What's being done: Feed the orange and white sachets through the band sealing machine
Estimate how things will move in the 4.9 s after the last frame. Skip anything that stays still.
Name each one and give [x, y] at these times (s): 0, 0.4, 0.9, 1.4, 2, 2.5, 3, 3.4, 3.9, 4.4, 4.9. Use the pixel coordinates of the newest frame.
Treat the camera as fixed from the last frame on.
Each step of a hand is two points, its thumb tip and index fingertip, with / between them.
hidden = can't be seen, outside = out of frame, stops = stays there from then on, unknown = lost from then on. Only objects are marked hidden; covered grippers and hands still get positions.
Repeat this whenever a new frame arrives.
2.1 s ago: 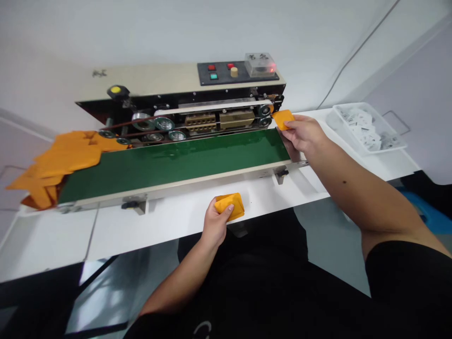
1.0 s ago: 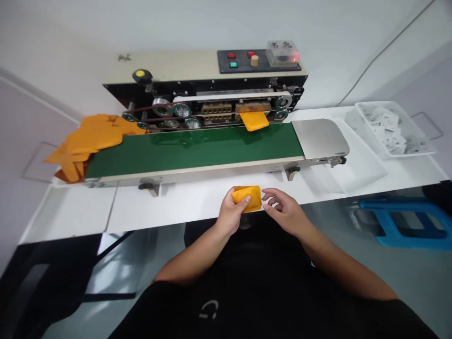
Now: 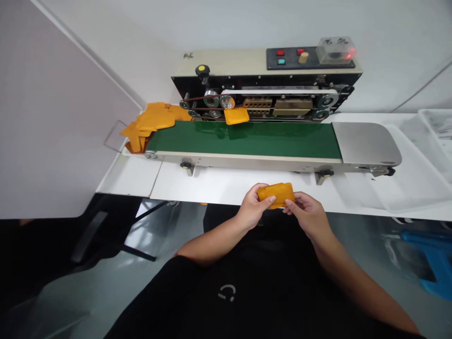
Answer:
orange sachet: [282, 194] [291, 191] [304, 184] [316, 179] [349, 156] [347, 117] [336, 112] [311, 113] stops
orange sachet: [268, 196] [266, 194] [268, 193] [268, 189] [267, 188] [265, 185] [264, 182] [264, 183] [280, 187] [282, 192] [285, 189]
left hand: [276, 197]/[270, 189] [274, 194]/[269, 189] [271, 192]/[265, 187] [272, 189]/[264, 184] [271, 186]/[263, 183] [268, 183]/[261, 181] [266, 180]/[259, 179] [265, 180]/[260, 179] [283, 187]/[275, 181] [283, 192]/[276, 189] [284, 194]/[278, 195]
right hand: [284, 200]/[284, 200] [294, 195]/[296, 193] [305, 189]/[309, 183] [313, 187]/[326, 170] [350, 158]/[359, 150] [348, 124]/[358, 116] [337, 118]/[345, 112] [335, 151]/[342, 145] [295, 193]/[297, 178] [292, 194]/[291, 185] [290, 202]/[291, 191]

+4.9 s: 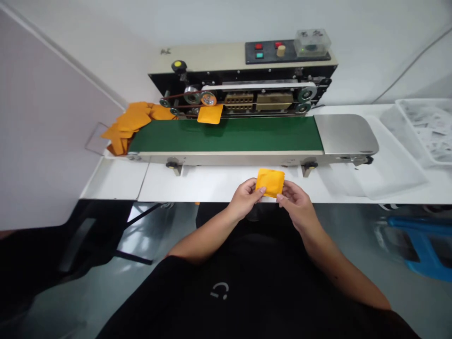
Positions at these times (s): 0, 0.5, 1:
orange sachet: [270, 183] [266, 185] [312, 154]
left hand: [268, 188]/[264, 190] [265, 196]/[262, 193] [235, 186]/[235, 184]
right hand: [275, 195]/[276, 185] [272, 193]/[272, 200] [315, 166]/[318, 168]

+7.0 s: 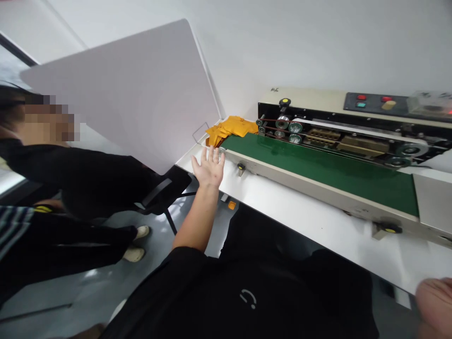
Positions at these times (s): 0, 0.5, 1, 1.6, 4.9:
left hand: [192, 155]/[204, 145] [173, 165]/[190, 136] [201, 190]/[219, 153] [288, 230]/[296, 230] unknown

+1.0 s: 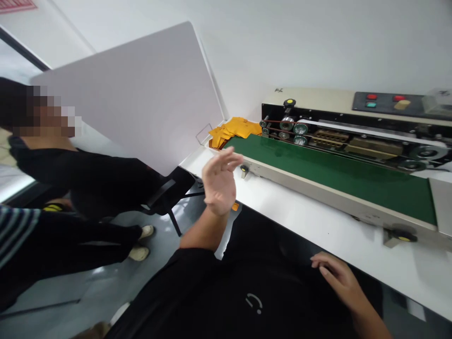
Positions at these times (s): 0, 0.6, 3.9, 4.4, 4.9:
left hand: [202, 195]/[221, 156] [292, 237]/[301, 237] unknown
right hand: [319, 267]/[314, 262] [317, 254]/[312, 256] unknown

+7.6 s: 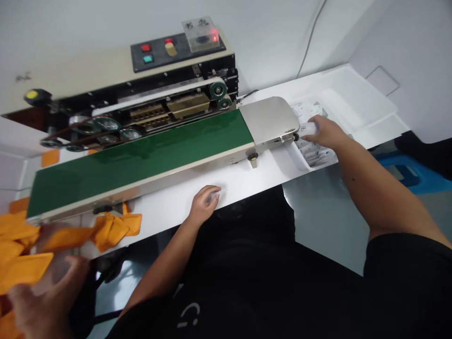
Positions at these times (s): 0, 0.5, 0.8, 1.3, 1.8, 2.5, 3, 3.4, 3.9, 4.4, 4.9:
bunch of white sachets: hidden [308, 133] [309, 130] [365, 100] [253, 197] [234, 205] [221, 202] [213, 198] [209, 198] stops
white printed sachet: hidden hidden hidden hidden hidden [242, 197] [244, 188] [242, 211] [237, 173] [249, 103] [236, 101]
left hand: [218, 195]/[221, 190] [218, 194]/[221, 191] [218, 194]/[221, 191] [227, 194]/[229, 190] [254, 209]/[254, 197] [226, 199]/[237, 197] [215, 197]/[221, 192] [206, 194]/[211, 191] [201, 195]/[208, 191] [200, 195]/[206, 191] [197, 195]/[205, 192]
right hand: [302, 140]/[307, 124] [300, 146]/[305, 129] [301, 141]/[306, 134] [343, 113]/[359, 102] [248, 202]/[249, 194] [234, 204]/[236, 193] [242, 188]/[251, 182] [238, 210]/[238, 191] [236, 179]/[239, 169] [259, 110]/[258, 107] [246, 106]/[245, 101]

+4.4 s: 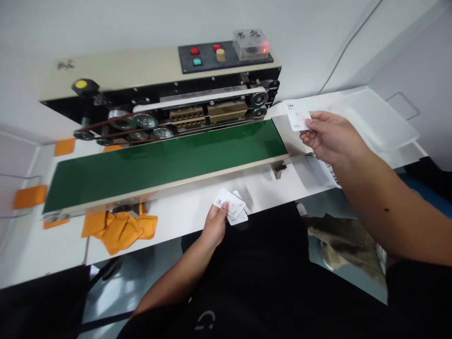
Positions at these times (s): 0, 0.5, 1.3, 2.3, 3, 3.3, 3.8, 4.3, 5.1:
white printed sachet: [298, 115] [276, 111] [246, 121] [246, 121] [246, 121] [246, 121] [246, 121] hidden hidden
white printed sachet: hidden hidden hidden hidden [255, 188] [284, 145] [279, 115] [269, 114] [224, 126]
right hand: [301, 123]/[302, 120] [282, 117]/[283, 111] [281, 126]/[283, 119] [332, 164]/[330, 166] [262, 193]/[262, 189] [289, 154]/[292, 145] [286, 122]/[286, 113] [274, 121]/[275, 112] [250, 215]/[247, 202]

